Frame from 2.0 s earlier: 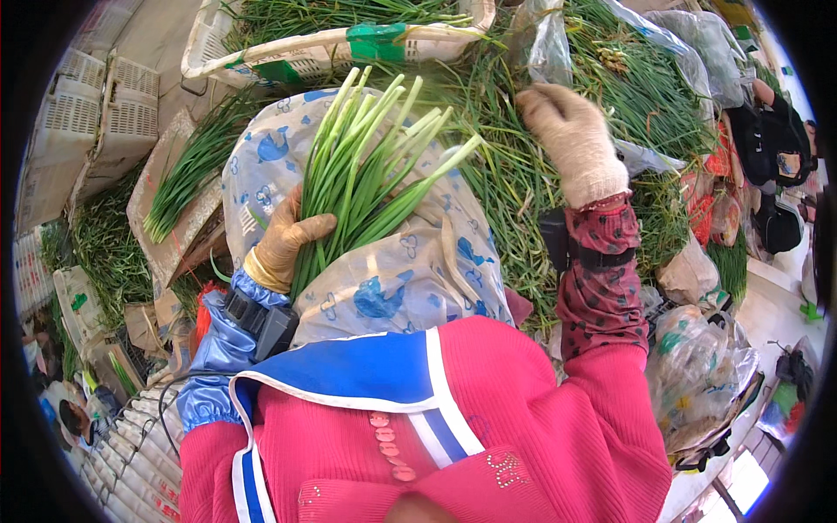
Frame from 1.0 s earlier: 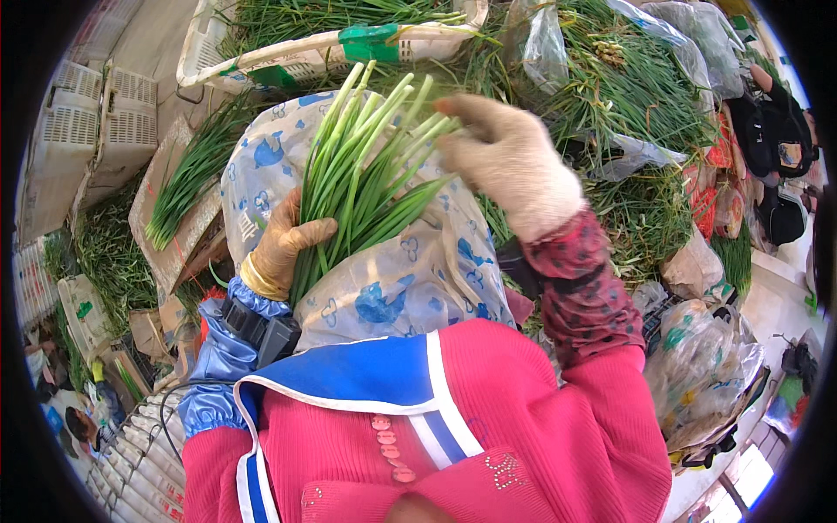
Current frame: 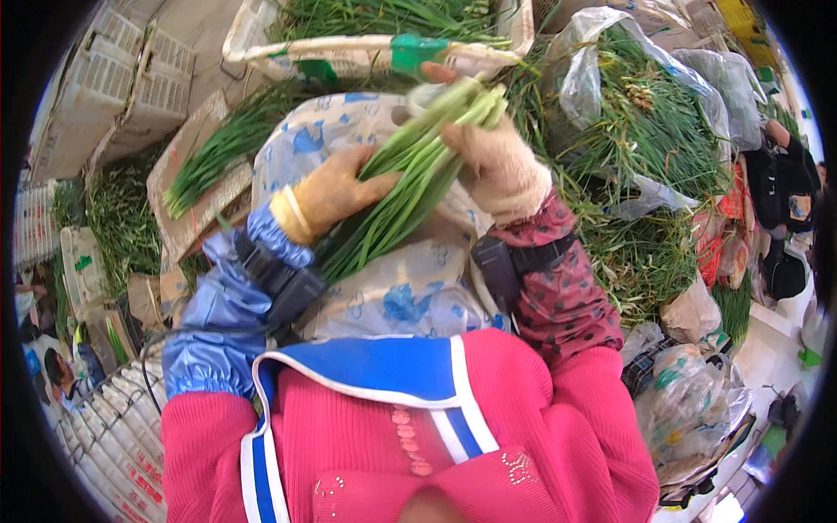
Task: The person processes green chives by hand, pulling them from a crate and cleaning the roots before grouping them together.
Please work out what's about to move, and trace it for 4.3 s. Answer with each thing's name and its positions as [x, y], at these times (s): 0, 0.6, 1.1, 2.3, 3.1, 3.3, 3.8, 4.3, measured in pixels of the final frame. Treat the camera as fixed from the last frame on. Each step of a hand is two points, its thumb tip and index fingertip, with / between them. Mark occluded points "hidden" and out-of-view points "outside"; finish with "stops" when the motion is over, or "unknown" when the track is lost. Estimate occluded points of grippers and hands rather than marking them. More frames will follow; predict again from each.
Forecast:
bunch of green chives: [408, 170] outside [458, 1] [219, 6] hidden [61, 106] [160, 115] [222, 128]
left hand: [399, 170]/[404, 158] [335, 154]/[341, 91] outside unknown

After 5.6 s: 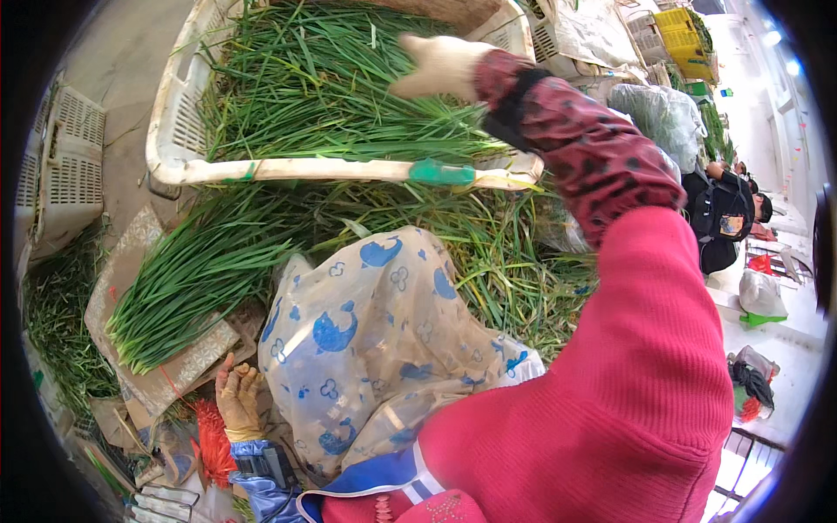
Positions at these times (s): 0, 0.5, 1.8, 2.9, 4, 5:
bunch of green chives: hidden [396, 96] [419, 90] [448, 96] [383, 95] [376, 65]
left hand: [231, 366]/[229, 351] [235, 344]/[234, 332] [353, 99]/[391, 64] [446, 145]/[472, 65] [289, 171]/[278, 138] [324, 33]/[314, 36]
right hand: [404, 86]/[414, 44] [434, 111]/[432, 98] [473, 122]/[459, 105] [504, 78]/[465, 74] [416, 23]/[412, 33] [379, 32]/[373, 21]

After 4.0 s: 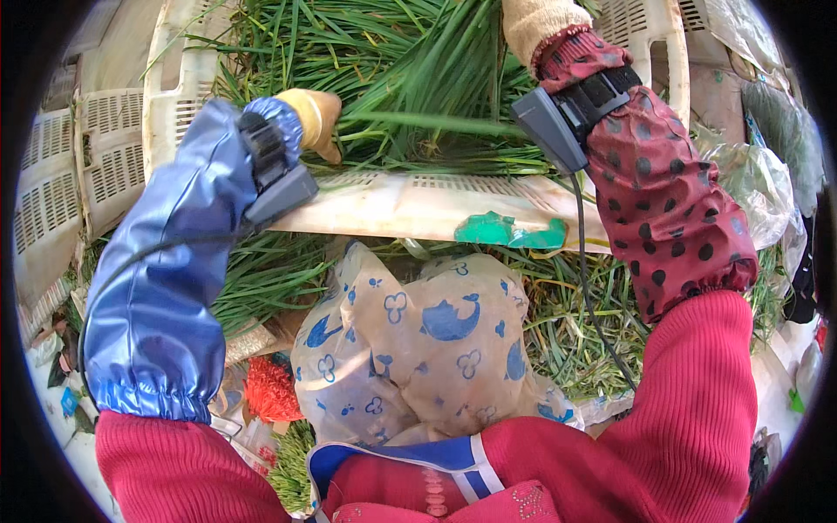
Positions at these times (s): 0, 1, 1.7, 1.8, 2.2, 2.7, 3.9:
bunch of green chives: [445, 65] [378, 57] [491, 52] [489, 47] [494, 52] [453, 98] [505, 45]
single chive stalk: hidden hidden outside outside outside [407, 121] hidden
left hand: [331, 162]/[320, 115] [275, 17]/[291, 11] outside outside outside [443, 40]/[459, 146] unknown
right hand: outside outside outside outside outside [442, 156]/[425, 100] outside

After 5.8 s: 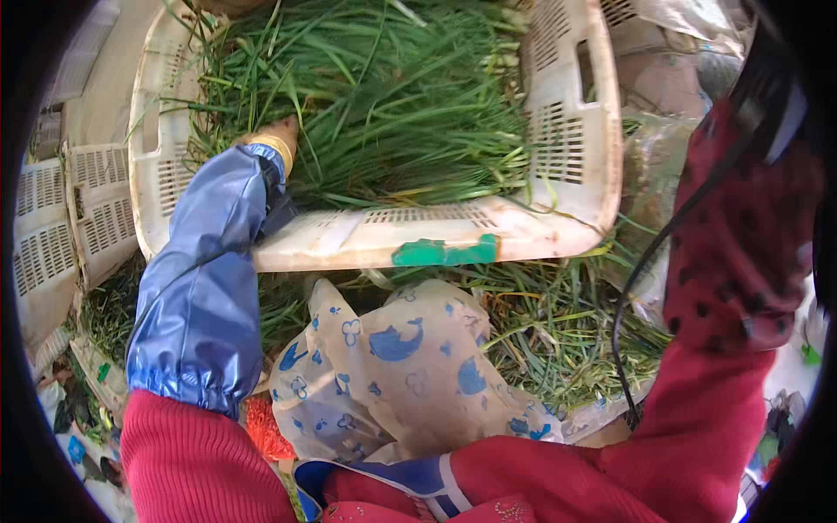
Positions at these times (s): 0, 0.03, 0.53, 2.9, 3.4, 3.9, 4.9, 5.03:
bunch of green chives: [412, 111] [407, 107] [582, 368] [701, 397] outside [464, 508] [446, 414] [438, 417]
left hand: [274, 158]/[277, 123] [271, 162]/[274, 130] [522, 467]/[536, 400] [582, 494]/[603, 430] outside/[645, 487] outside/[433, 489] [403, 474]/[404, 440] [400, 478]/[398, 442]
right hand: [756, 79]/[733, 42] [776, 110]/[755, 68] [626, 391]/[660, 393] [732, 389]/[747, 374] outside [562, 487]/[547, 430] [734, 321]/[725, 324] [739, 330]/[731, 331]

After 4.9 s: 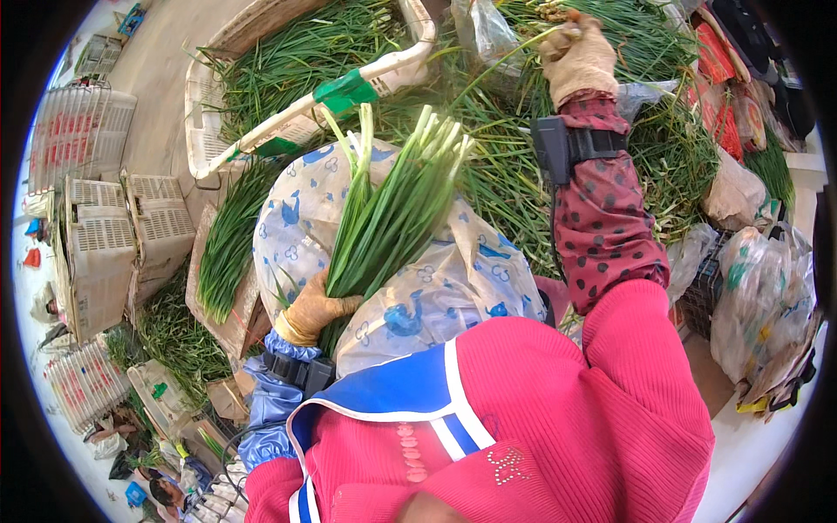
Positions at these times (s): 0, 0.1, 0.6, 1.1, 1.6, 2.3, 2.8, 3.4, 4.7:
bunch of green chives: [386, 216] [377, 218] [372, 243] [363, 235] [358, 232] [358, 232] [366, 236] [354, 232] [338, 239]
left hand: [362, 299]/[362, 265] [358, 302]/[356, 265] [339, 316]/[338, 279] [338, 318]/[342, 280] [355, 297]/[351, 259] [362, 304]/[357, 272] [366, 306]/[358, 279] [359, 309]/[350, 275] [345, 307]/[340, 274]
right hand: [581, 13]/[559, 13] [593, 13]/[571, 13] [404, 141]/[401, 149] [567, 133]/[573, 133] [468, 123]/[467, 113] [376, 144]/[364, 131] [385, 167]/[398, 151] [480, 117]/[485, 106] [461, 84]/[463, 82]

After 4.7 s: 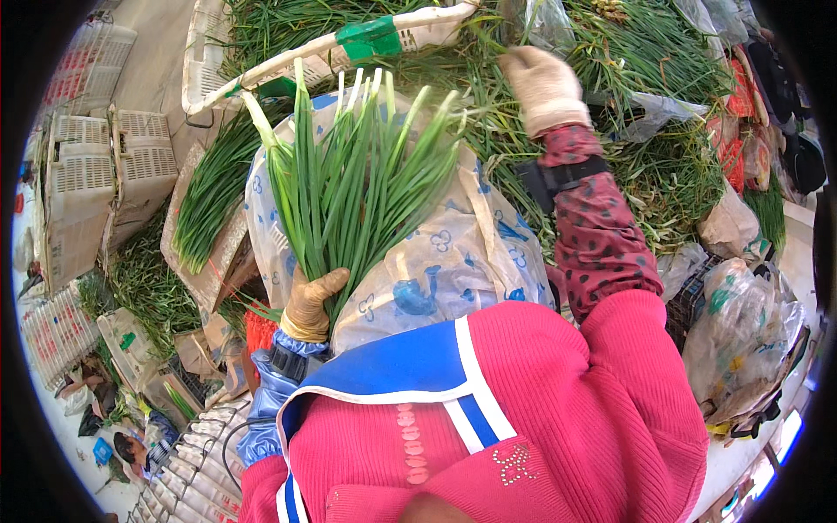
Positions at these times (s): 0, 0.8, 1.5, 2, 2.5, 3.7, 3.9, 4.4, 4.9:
bunch of green chives: [343, 194] [352, 192] [361, 184] [365, 191] [364, 193] [357, 200] [354, 198] [385, 182] [405, 187]
left hand: [342, 270]/[339, 232] [340, 266]/[334, 228] [361, 266]/[346, 228] [361, 266]/[346, 228] [365, 266]/[349, 226] [342, 260]/[346, 223] [342, 244]/[345, 221] [369, 260]/[353, 213] [374, 266]/[366, 216]
right hand: [507, 55]/[507, 54] [451, 135]/[439, 122] [448, 106]/[451, 81] [453, 121]/[451, 118] [464, 85]/[450, 62] [408, 162]/[385, 147] [408, 171]/[383, 159] [471, 28]/[454, 33] [575, 84]/[572, 83]

